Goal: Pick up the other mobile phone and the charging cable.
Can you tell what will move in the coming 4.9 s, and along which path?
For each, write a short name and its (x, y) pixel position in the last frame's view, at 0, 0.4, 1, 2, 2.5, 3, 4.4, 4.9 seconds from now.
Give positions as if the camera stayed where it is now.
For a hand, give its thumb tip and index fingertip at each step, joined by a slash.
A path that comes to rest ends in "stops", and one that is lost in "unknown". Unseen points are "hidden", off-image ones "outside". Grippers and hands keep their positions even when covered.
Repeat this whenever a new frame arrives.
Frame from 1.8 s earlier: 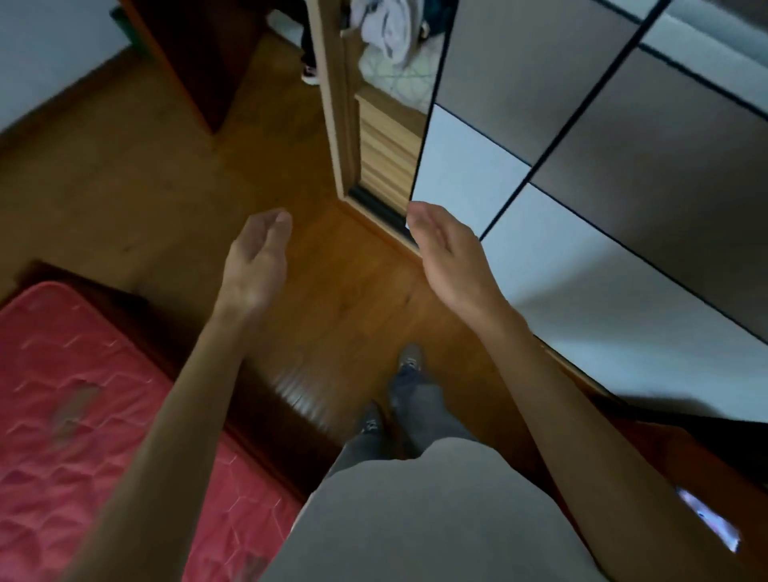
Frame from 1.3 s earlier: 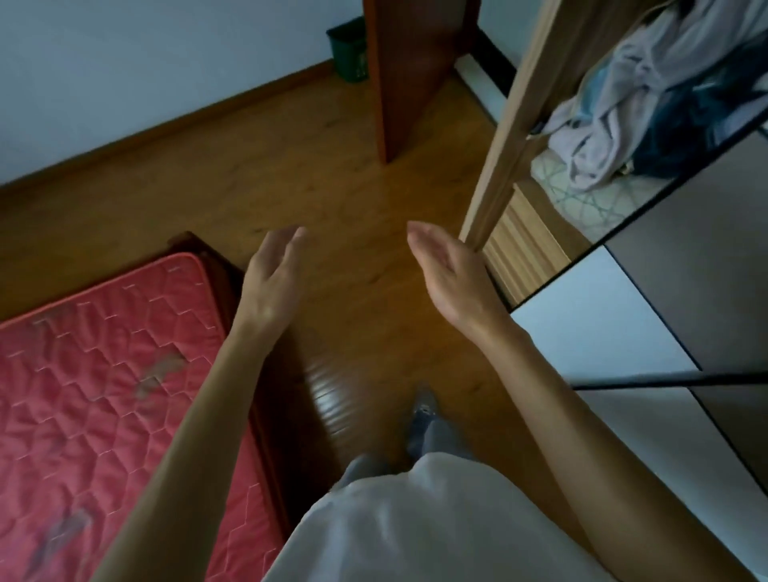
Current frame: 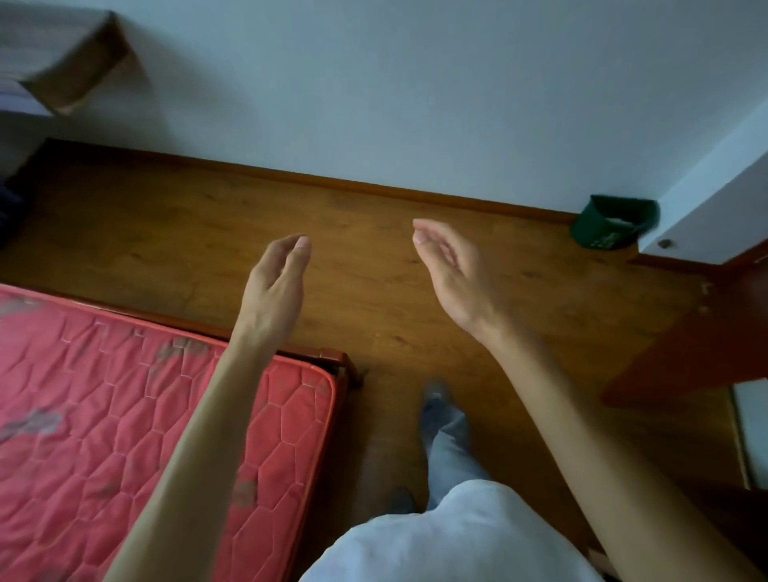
left hand: (301, 237)/(303, 228) (279, 89)/(274, 98) (131, 5)/(129, 13) outside outside outside outside outside
right hand: (416, 232)/(411, 220) (364, 78)/(357, 83) outside outside outside outside outside outside

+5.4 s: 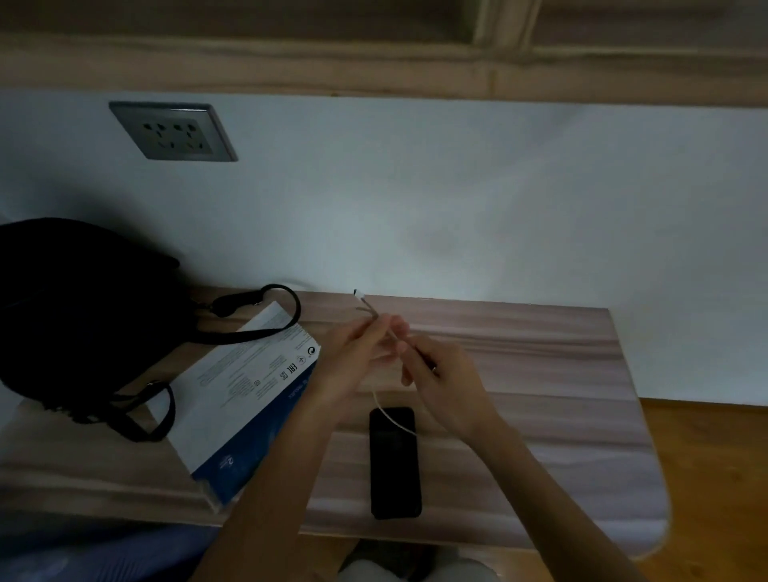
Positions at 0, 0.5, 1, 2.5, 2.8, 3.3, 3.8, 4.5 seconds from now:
black smartphone: (395, 463) (395, 463) (395, 463) (407, 438) (364, 417) (454, 415) outside outside
white charging cable with plug: (394, 340) (424, 333) (452, 350) (584, 500) (548, 522) outside outside hidden
left hand: (384, 318)/(401, 327) (384, 270)/(400, 281) (394, 297)/(411, 306) (408, 423)/(406, 403) (369, 409)/(360, 369) (463, 407)/(468, 359) outside outside
right hand: (399, 341)/(395, 364) (439, 367)/(430, 383) (466, 367)/(452, 385) (555, 400)/(516, 405) (549, 389)/(504, 389) (738, 467)/(665, 441) outside unknown

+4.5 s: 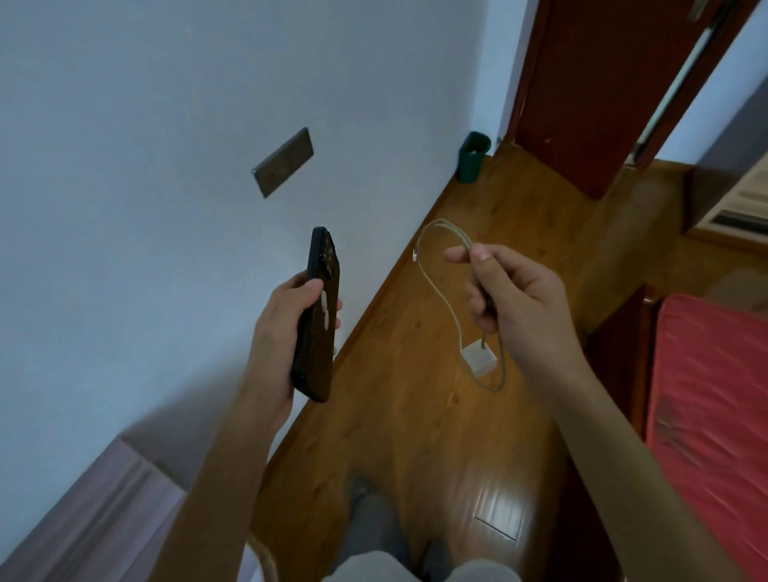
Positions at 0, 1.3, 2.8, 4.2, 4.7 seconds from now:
black smartphone: (318, 317) (510, 34) outside outside outside
white charging cable with plug: (458, 318) (566, 51) outside outside outside
left hand: (318, 287)/(325, 278) (516, 18)/(517, 33) outside outside outside
right hand: (482, 246)/(445, 251) (594, 25)/(576, 30) outside outside outside

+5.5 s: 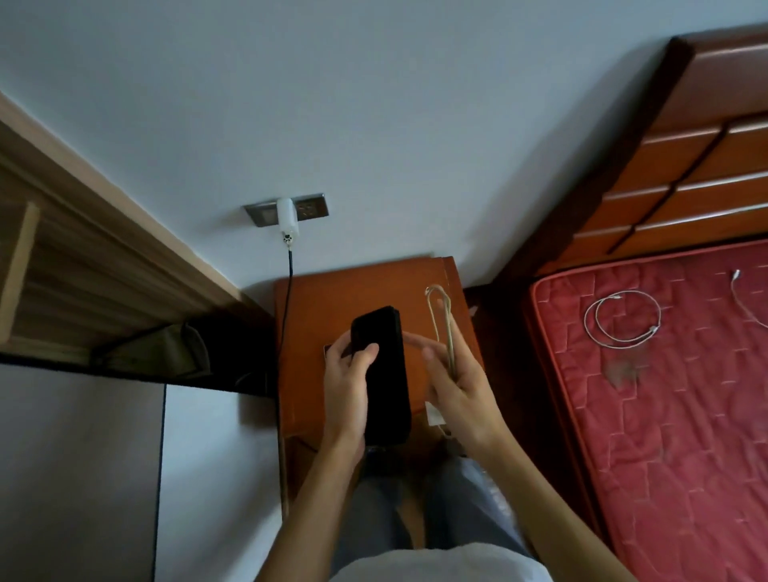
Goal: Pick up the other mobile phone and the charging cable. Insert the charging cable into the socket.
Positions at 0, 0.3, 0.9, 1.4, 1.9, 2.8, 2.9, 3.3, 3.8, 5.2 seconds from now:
black smartphone: (384, 374) (388, 357) (390, 369) (390, 368) (385, 362) stops
white charging cable with plug: (446, 342) (432, 330) (413, 351) (406, 354) (437, 384) (357, 281) (345, 272) (319, 230) (309, 220) (306, 210)
left hand: (375, 343)/(363, 329) (379, 331)/(365, 319) (378, 355)/(370, 345) (380, 355)/(371, 345) (399, 366)/(402, 353) (353, 274)/(355, 275) (340, 263)/(341, 268) (321, 230)/(321, 235) (314, 222)/(314, 225) (311, 213)/(313, 213)
right hand: (425, 350)/(442, 299) (422, 334)/(430, 296) (404, 351)/(410, 331) (399, 360)/(406, 345) (444, 394)/(436, 377) (363, 274)/(364, 258) (351, 269)/(352, 249) (322, 241)/(324, 223) (313, 232)/(316, 220) (306, 219)/(307, 213)

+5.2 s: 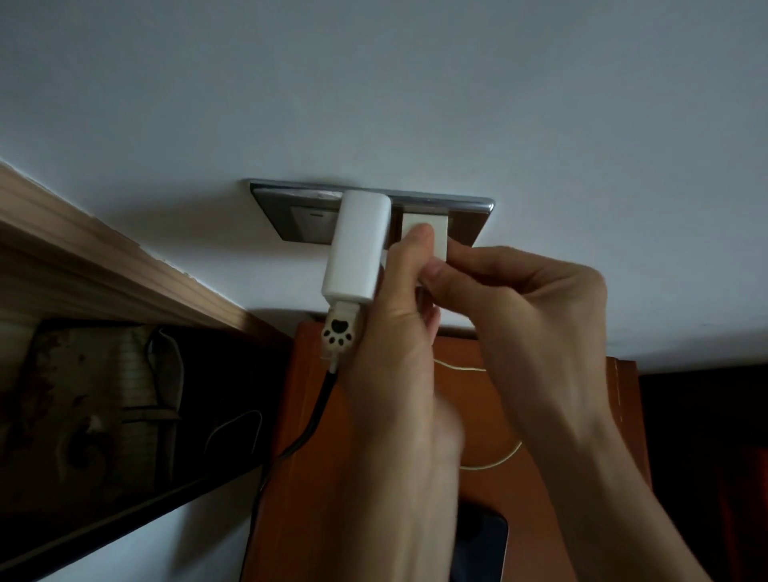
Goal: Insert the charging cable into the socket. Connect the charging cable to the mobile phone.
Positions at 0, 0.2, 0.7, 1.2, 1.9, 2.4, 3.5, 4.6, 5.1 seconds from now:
black smartphone: (480, 546) (480, 546) (480, 546) (480, 546) (480, 546) (480, 546) (480, 546) outside outside
white charging cable with plug: (428, 239) (428, 237) (425, 254) (425, 254) (388, 572) outside outside outside outside
left hand: (433, 246)/(436, 246) (433, 244)/(427, 246) (422, 275)/(442, 287) (431, 461)/(440, 441) (377, 559)/(378, 537) outside/(331, 567) outside outside outside
right hand: (421, 268)/(436, 257) (418, 266)/(433, 254) (476, 271)/(451, 261) (452, 491)/(448, 431) (438, 550)/(440, 498) outside outside outside outside

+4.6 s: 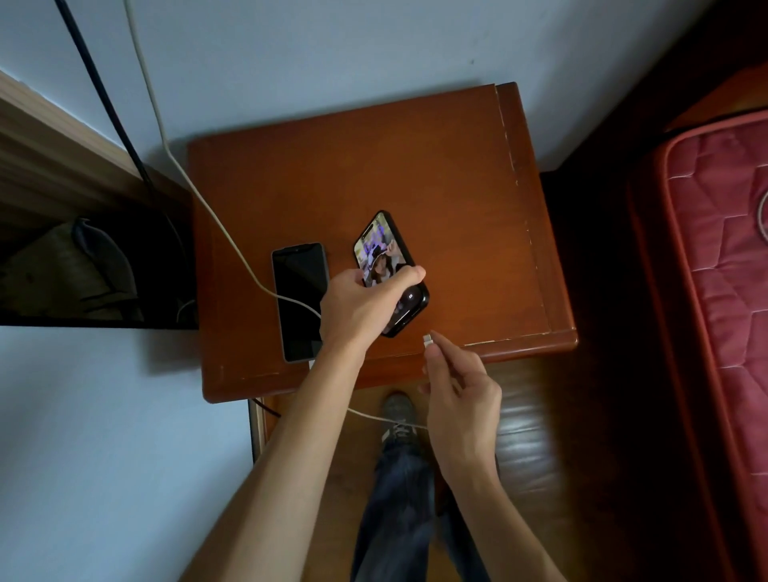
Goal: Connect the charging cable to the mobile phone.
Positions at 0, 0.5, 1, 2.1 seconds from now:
black smartphone: (390, 271) (390, 275) (395, 287) (388, 292)
left hand: (420, 267)/(386, 281) (424, 270)/(390, 285) (436, 298)/(369, 279) (424, 304)/(363, 276)
right hand: (433, 348)/(431, 329) (418, 330)/(414, 318) (418, 348)/(431, 326) (445, 347)/(441, 325)

